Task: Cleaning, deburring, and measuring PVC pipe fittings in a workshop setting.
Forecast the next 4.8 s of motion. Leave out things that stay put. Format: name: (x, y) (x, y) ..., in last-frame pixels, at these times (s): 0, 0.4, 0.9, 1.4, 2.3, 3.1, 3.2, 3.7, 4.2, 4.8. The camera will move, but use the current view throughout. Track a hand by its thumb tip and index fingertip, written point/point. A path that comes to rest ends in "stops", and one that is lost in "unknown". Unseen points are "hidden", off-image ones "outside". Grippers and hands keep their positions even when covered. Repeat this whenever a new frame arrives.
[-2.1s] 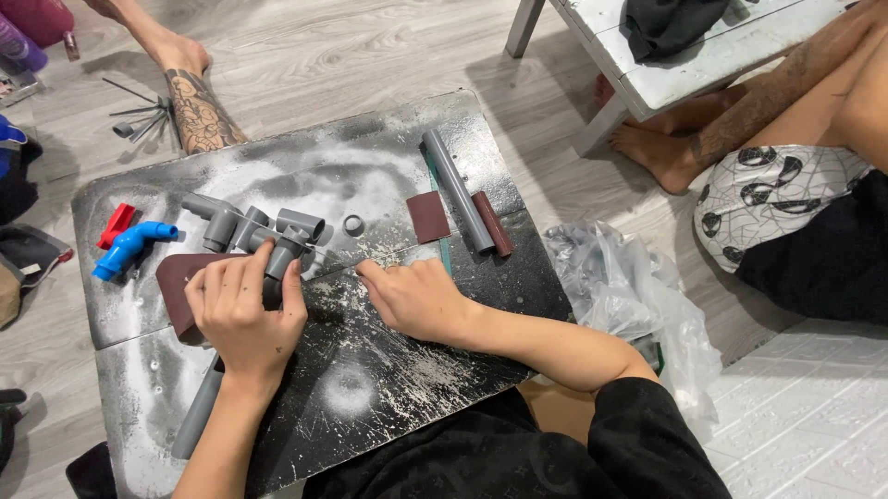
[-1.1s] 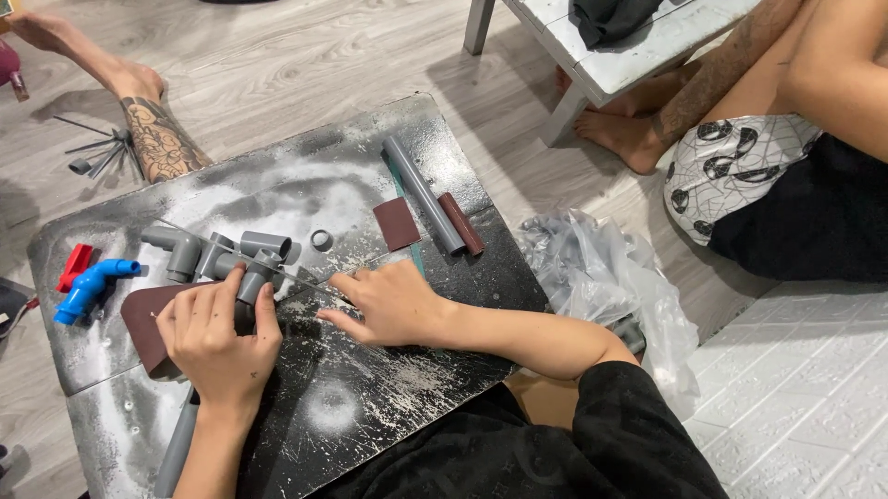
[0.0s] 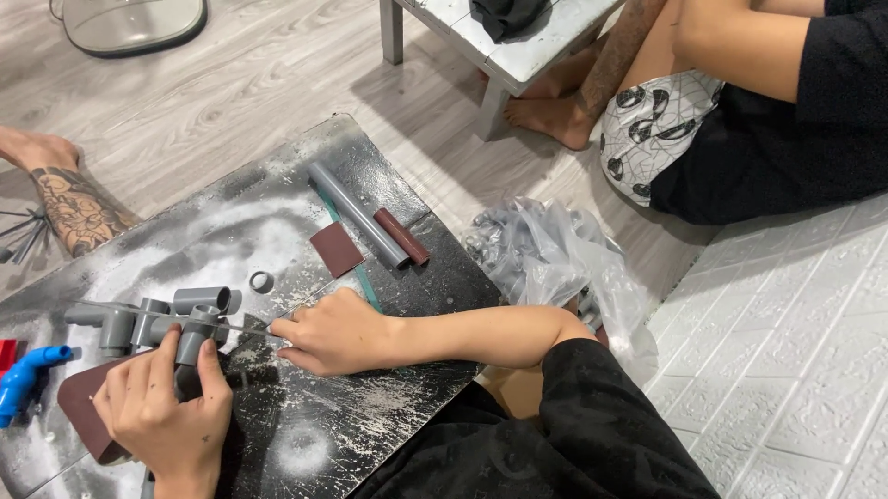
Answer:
grey PVC tee fitting: (191, 334) (190, 332) (194, 340) (197, 334) (196, 333) (202, 336) (201, 336) (200, 336) (191, 341) (183, 374)
thin hacksaw blade: (187, 319) (190, 316) (163, 315) (156, 312) (157, 312) (152, 313) (153, 313) (151, 314) (147, 322) (131, 355)
left hand: (201, 346)/(176, 332) (202, 348)/(172, 334) (207, 348)/(179, 333) (207, 347)/(183, 329) (206, 344)/(179, 328) (210, 346)/(187, 332) (210, 344)/(185, 330) (208, 347)/(185, 334) (210, 345)/(177, 334) (209, 369)/(183, 365)
right hand: (283, 347)/(293, 329) (275, 348)/(277, 320) (279, 361)/(233, 312) (282, 353)/(232, 322) (293, 336)/(230, 322) (299, 337)/(233, 327) (300, 337)/(231, 328) (302, 339)/(231, 328) (297, 335)/(220, 331) (290, 347)/(214, 363)

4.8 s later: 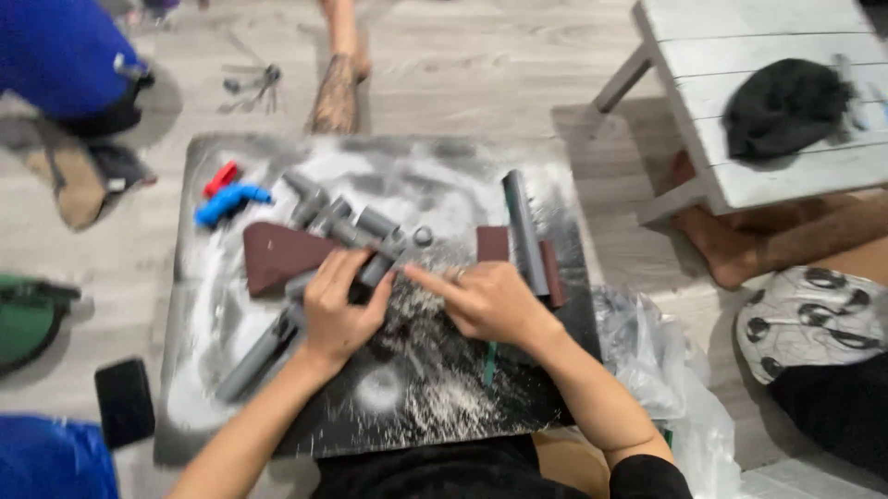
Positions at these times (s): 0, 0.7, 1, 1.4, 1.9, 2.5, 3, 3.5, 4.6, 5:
grey PVC tee fitting: (373, 258) (359, 232) (333, 229) (351, 236) (375, 249) (334, 219) (354, 230) (353, 233) (362, 243) (362, 243)
thin hacksaw blade: (354, 222) (345, 188) (333, 189) (347, 196) (346, 187) (348, 215) stops
left hand: (391, 265)/(378, 251) (369, 240)/(350, 215) (345, 229)/(324, 210) (363, 240)/(345, 221) (393, 256)/(376, 238) (329, 226)/(312, 211) (356, 233)/(337, 218) (354, 238)/(334, 224) (368, 249)/(352, 229) (368, 246)/(352, 229)
right hand: (450, 287)/(404, 264) (422, 273)/(386, 239) (426, 293)/(395, 252) (438, 297)/(401, 258) (438, 292)/(406, 251) (434, 303)/(401, 262) (435, 299)/(402, 256) (435, 297)/(399, 257) stops

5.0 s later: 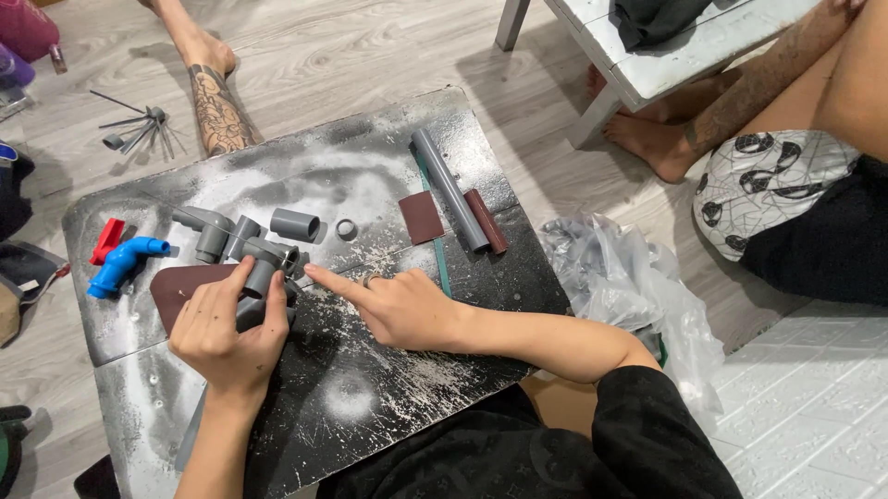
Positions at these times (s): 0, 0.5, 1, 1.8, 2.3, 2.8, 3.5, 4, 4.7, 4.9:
grey PVC tee fitting: (264, 265) (266, 264) (256, 267) (258, 263) (259, 262) (261, 262) (263, 262) (256, 265) (227, 264) (201, 259)
thin hacksaw blade: (243, 240) (245, 237) (236, 242) (234, 235) (230, 230) (228, 228) (221, 223) (222, 219) (217, 234) (209, 242)
left hand: (272, 265)/(247, 253) (274, 267)/(248, 259) (264, 268)/(234, 256) (266, 266)/(234, 251) (267, 266)/(239, 251) (269, 264)/(245, 251) (273, 267)/(247, 254) (275, 268)/(250, 260) (240, 265)/(212, 256) (203, 265)/(170, 256)

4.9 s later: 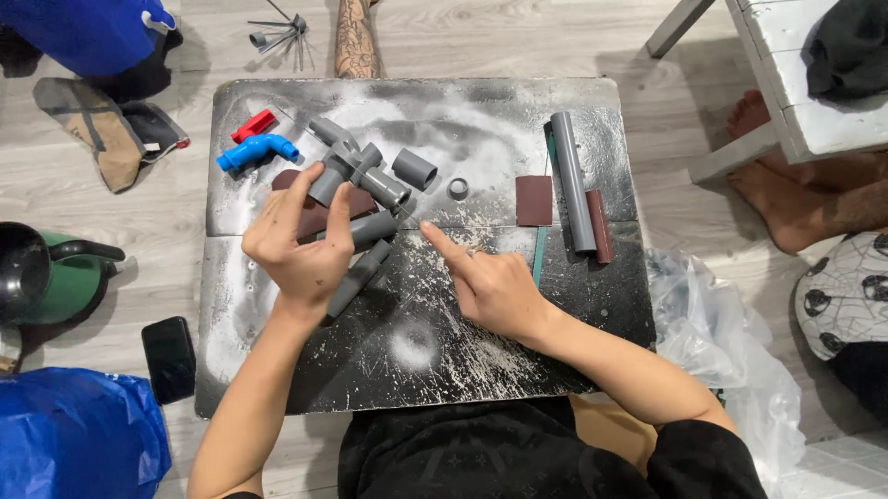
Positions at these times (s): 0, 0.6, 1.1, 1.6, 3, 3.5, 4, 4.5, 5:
grey PVC tee fitting: (344, 173) (389, 197) (380, 200) (368, 186) (368, 184) (369, 188) (372, 192) stops
thin hacksaw blade: (346, 162) (368, 139) (360, 150) (362, 166) (364, 160) (363, 151) (362, 154) stops
left hand: (343, 180)/(321, 163) (397, 203)/(384, 186) (390, 204)/(373, 187) (370, 191)/(351, 176) (377, 189)/(360, 166) (385, 195)/(369, 174) (385, 198)/(370, 178) stops
right hand: (460, 258)/(427, 219) (459, 252)/(429, 211) (460, 254)/(426, 216) (460, 253)/(423, 216) (459, 250)/(423, 212) (456, 254)/(422, 213) (450, 255)/(423, 212) (445, 265)/(423, 216) (443, 265)/(422, 214)

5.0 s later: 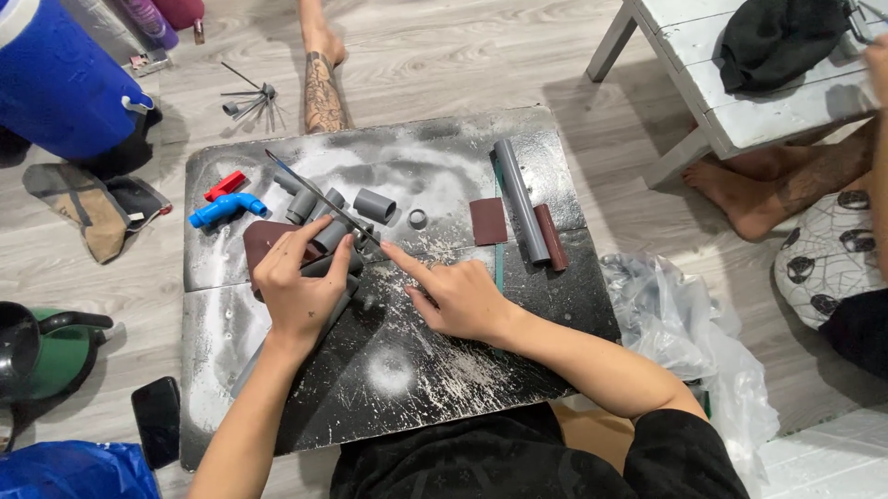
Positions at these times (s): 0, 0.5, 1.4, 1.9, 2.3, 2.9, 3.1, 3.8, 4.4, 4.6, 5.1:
grey PVC tee fitting: (334, 230) (335, 230) (339, 229) (339, 230) (340, 230) (335, 231) (332, 230) (304, 221) (332, 226) (336, 231) (337, 237)
thin hacksaw blade: (323, 198) (326, 196) (329, 197) (329, 197) (330, 197) (325, 197) (319, 197) (305, 206) (322, 185) (321, 190) (313, 193)
left hand: (346, 233)/(327, 218) (348, 235)/(330, 217) (348, 235)/(333, 217) (350, 234)/(332, 217) (351, 234)/(333, 216) (347, 234)/(328, 217) (342, 231)/(324, 216) (307, 224)/(285, 211) (347, 228)/(329, 210) (349, 233)/(330, 218) (347, 235)/(331, 217)

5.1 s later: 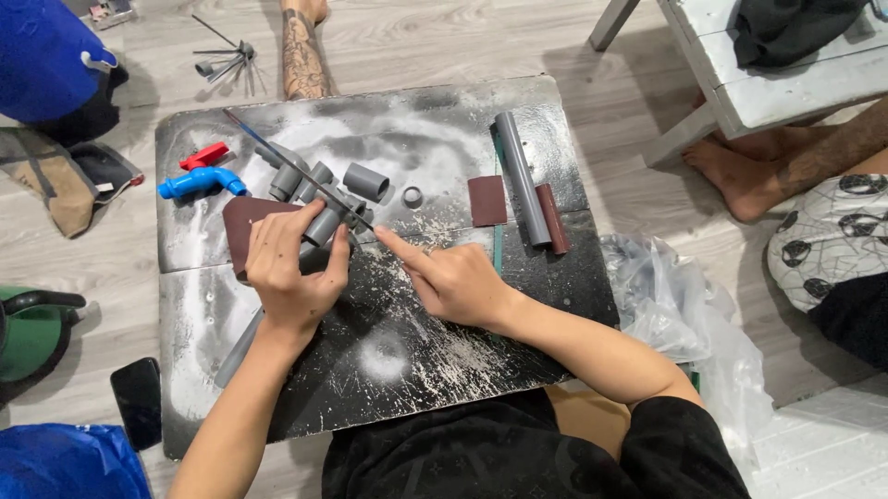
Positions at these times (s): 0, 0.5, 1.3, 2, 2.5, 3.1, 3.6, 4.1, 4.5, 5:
grey PVC tee fitting: (327, 219) (329, 219) (325, 220) (311, 198) (314, 203) (316, 207) (321, 210) (320, 215) (339, 218) (338, 216)
left hand: (338, 217)/(321, 198) (339, 219)/(321, 196) (340, 218)/(313, 202) (313, 207)/(285, 190) (317, 211)/(292, 203) (326, 212)/(294, 203) (332, 217)/(304, 210) (330, 221)/(301, 213) (350, 223)/(326, 218) (353, 225)/(331, 216)

